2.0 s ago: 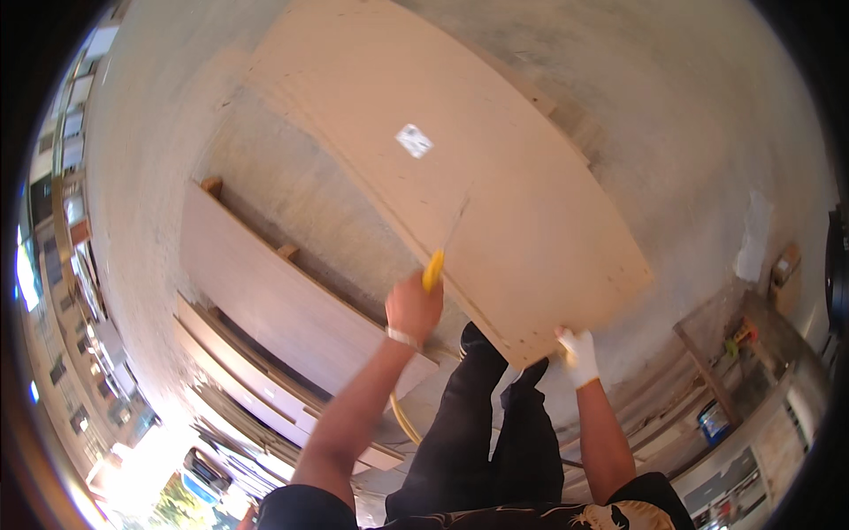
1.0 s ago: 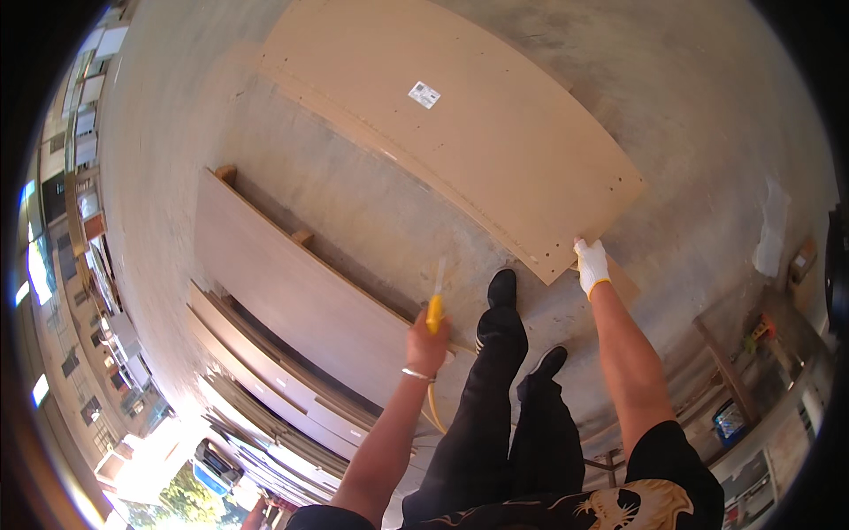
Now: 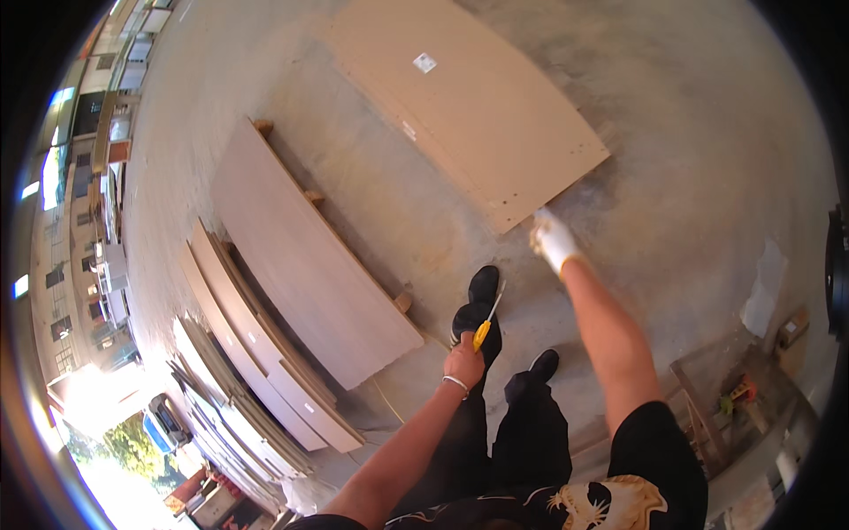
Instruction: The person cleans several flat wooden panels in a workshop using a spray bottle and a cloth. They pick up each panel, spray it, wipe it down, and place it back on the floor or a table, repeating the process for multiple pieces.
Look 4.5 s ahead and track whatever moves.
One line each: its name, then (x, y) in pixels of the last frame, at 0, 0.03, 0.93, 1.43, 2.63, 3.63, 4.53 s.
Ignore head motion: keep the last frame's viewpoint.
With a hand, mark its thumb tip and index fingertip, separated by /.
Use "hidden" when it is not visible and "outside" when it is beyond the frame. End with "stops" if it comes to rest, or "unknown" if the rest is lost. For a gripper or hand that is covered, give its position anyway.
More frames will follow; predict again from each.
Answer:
yellow air blow gun with hose: (482, 334) (483, 335) (352, 432) (287, 372) (394, 494) outside outside
left hand: (476, 350)/(470, 339) (477, 351)/(472, 340) (315, 462)/(328, 448) (464, 471)/(471, 465) (474, 504)/(473, 496) outside outside
right hand: (534, 229)/(529, 227) (535, 247)/(530, 242) (362, 452)/(347, 431) (312, 385)/(314, 378) (392, 497)/(391, 486) outside outside

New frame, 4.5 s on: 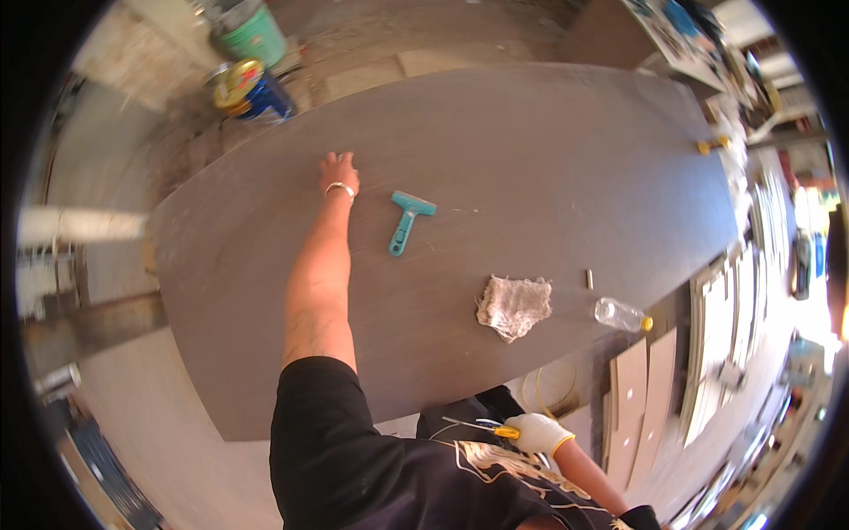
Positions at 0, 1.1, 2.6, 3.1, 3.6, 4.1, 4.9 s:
yellow air blow gun with hose: (507, 432) (665, 393) (686, 320) (662, 337) (664, 315) (656, 294) (655, 269)
teal scraper: (407, 217) (407, 217) (407, 217) (407, 217) (407, 217) (407, 217) (433, 214)
small white stick: (589, 278) (589, 278) (589, 278) (589, 278) (589, 278) (546, 264) (461, 239)
left hand: (353, 167)/(350, 151) (645, 266)/(641, 259) (645, 233)/(645, 233) (588, 334)/(587, 333) (554, 282)/(542, 283) (522, 291)/(513, 288) (446, 242)/(438, 244)
right hand: (511, 439)/(508, 431) (661, 402)/(656, 400) (685, 332)/(682, 338) (662, 349)/(659, 353) (659, 329)/(660, 333) (653, 308)/(655, 313) (660, 283)/(662, 289)

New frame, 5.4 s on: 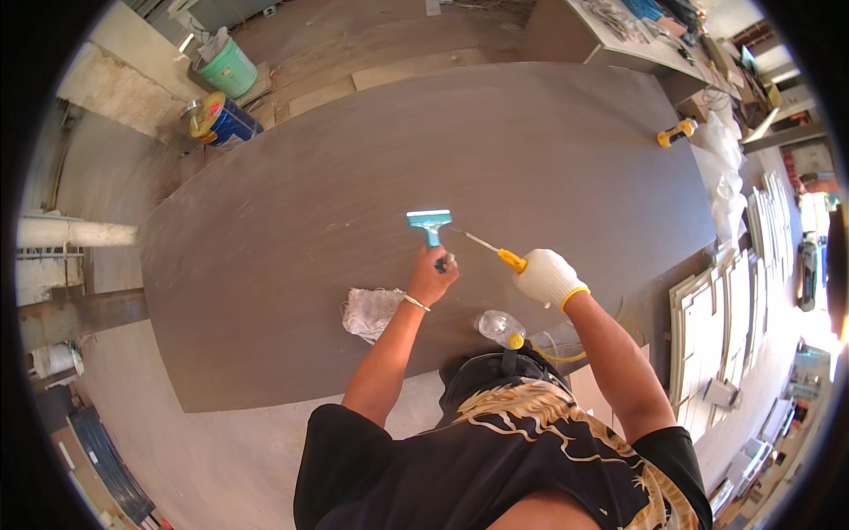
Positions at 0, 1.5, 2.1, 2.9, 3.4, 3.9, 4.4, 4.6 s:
yellow air blow gun with hose: (512, 260) (601, 311) (668, 348) (590, 369) (576, 369) (570, 387) (519, 377) (510, 370)
teal scraper: (430, 225) (367, 211) (416, 257) (420, 211) (423, 211) (444, 236) stops
crumpled whitish cloth: (371, 313) (395, 239) (446, 290) (424, 252) (429, 257) stops
clear bottle with yellow cap: (500, 327) (500, 327) (500, 327) (500, 327) (500, 327) (505, 330) (491, 188) (496, 191)
small white stick: hidden hidden hidden hidden (411, 234) (435, 248) hidden hidden
left hand: (454, 265)/(445, 264) (401, 223)/(394, 223) (432, 275)/(424, 274) (437, 234)/(428, 234) (414, 240)/(403, 243) (476, 337)/(495, 310) (463, 173)/(449, 161) (449, 190)/(442, 192)
right hand: (521, 268)/(527, 278) (605, 328)/(609, 332) (654, 353)/(651, 356) (579, 376)/(575, 375) (567, 373)/(564, 374) (561, 390)/(558, 388) (520, 394)/(520, 390) (508, 389)/(507, 387)

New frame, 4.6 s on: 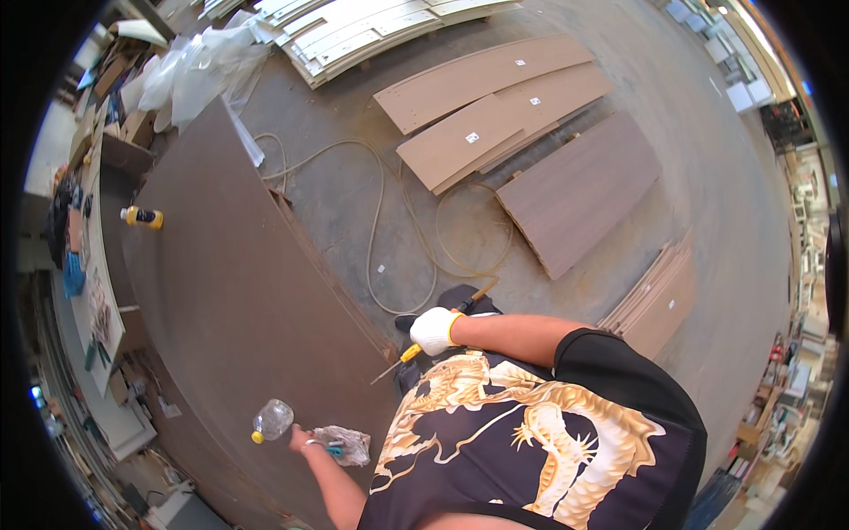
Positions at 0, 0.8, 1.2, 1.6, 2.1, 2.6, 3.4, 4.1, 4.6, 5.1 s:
yellow air blow gun with hose: (411, 351) (621, 253) (592, 215) (558, 227) (532, 203) (512, 144) (518, 145) (554, 241) (493, 325) (500, 344)
short tan panel with label: (463, 142) (463, 142) (463, 142) (463, 142) (463, 142) (466, 145) (469, 123) (436, 315) (391, 416) (362, 429)
left hand: (295, 421)/(299, 424) (421, 370)/(424, 368) (423, 369)/(423, 368) (429, 328)/(427, 327) (413, 214)/(399, 223) (418, 194)/(411, 204) (466, 162)/(462, 165) (461, 374)/(448, 364) (452, 450)/(444, 442) (408, 474)/(410, 471)
right hand: (432, 346)/(433, 340) (608, 267)/(607, 270) (582, 229)/(584, 231) (558, 239)/(559, 246) (529, 206)/(534, 215) (510, 148)/(515, 155) (514, 149)/(519, 154) (562, 254)/(556, 261) (504, 335)/(497, 336) (509, 352)/(499, 353)

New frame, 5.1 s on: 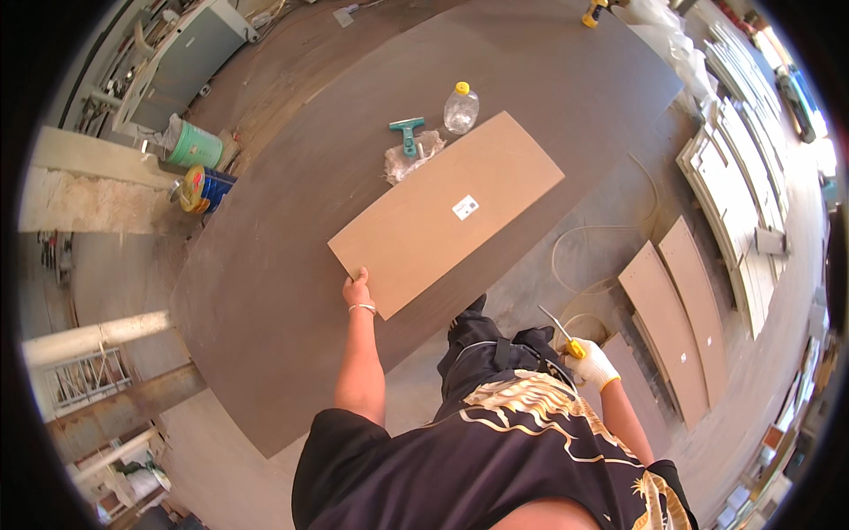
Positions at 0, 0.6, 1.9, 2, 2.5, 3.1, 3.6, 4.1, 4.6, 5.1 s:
yellow air blow gun with hose: (576, 348) (564, 346) (561, 359) (561, 364) (559, 363) (545, 352) (540, 341) (542, 342) (550, 352) (561, 359)
short tan panel with label: (447, 212) (468, 254) stops
teal scraper: (407, 131) (407, 131) (407, 131) (410, 124) (432, 131) (513, 208) (526, 208) (530, 205) (511, 195) (590, 275)
left hand: (366, 268)/(365, 270) (384, 305)/(380, 302) (441, 156)/(434, 143) (409, 141)/(395, 132) (423, 168)/(425, 142) (494, 232)/(499, 211) (508, 226)/(513, 208) (516, 223)/(516, 209) (483, 204)/(497, 197) (562, 280)/(577, 278)
right hand: (569, 359)/(562, 349) (556, 355)/(555, 348) (552, 361)/(555, 352) (553, 366)/(555, 358) (549, 364)/(554, 357) (540, 355)/(544, 351) (539, 342)/(540, 338) (540, 343)/(541, 342) (548, 353)/(549, 349) (553, 359)/(557, 350)

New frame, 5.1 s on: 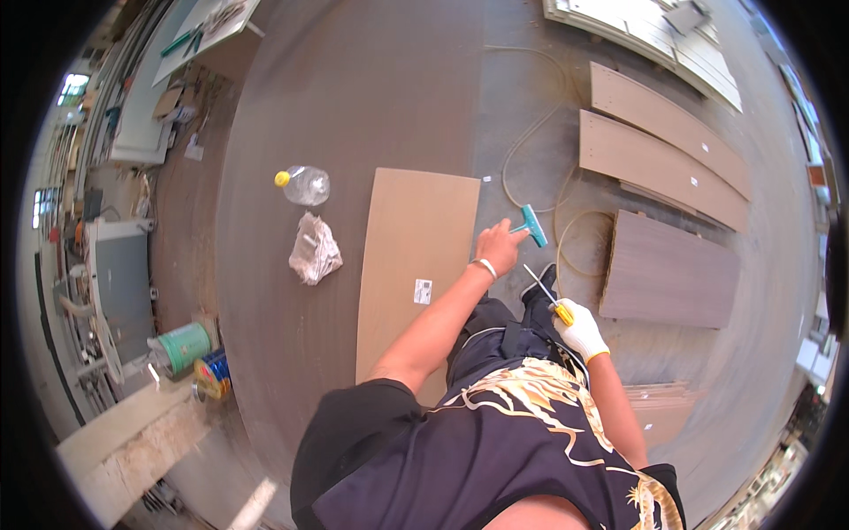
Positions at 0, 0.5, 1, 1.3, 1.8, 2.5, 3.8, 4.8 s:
yellow air blow gun with hose: (564, 314) (573, 312) (552, 311) (536, 285) (569, 295) (591, 322) (698, 255) (663, 202)
teal scraper: (531, 225) (490, 280) (316, 358) (306, 340) (310, 343) hidden hidden hidden
long tan panel with drilled holes: (677, 125) (677, 125) (677, 125) (677, 125) (677, 125) (677, 125) (677, 125) (641, 122)
left hand: (512, 243)/(526, 229) (493, 296)/(499, 272) (335, 361)/(319, 359) (335, 339)/(316, 336) (422, 233)/(412, 210) (455, 207)/(456, 171) (508, 167)/(506, 166) (577, 107)/(564, 112)
right hand: (556, 319)/(555, 308) (566, 321)/(561, 313) (549, 322)/(545, 316) (530, 307)/(533, 304) (568, 298)/(571, 298) (586, 328)/(582, 328) (684, 253)/(683, 254) (655, 196)/(654, 199)

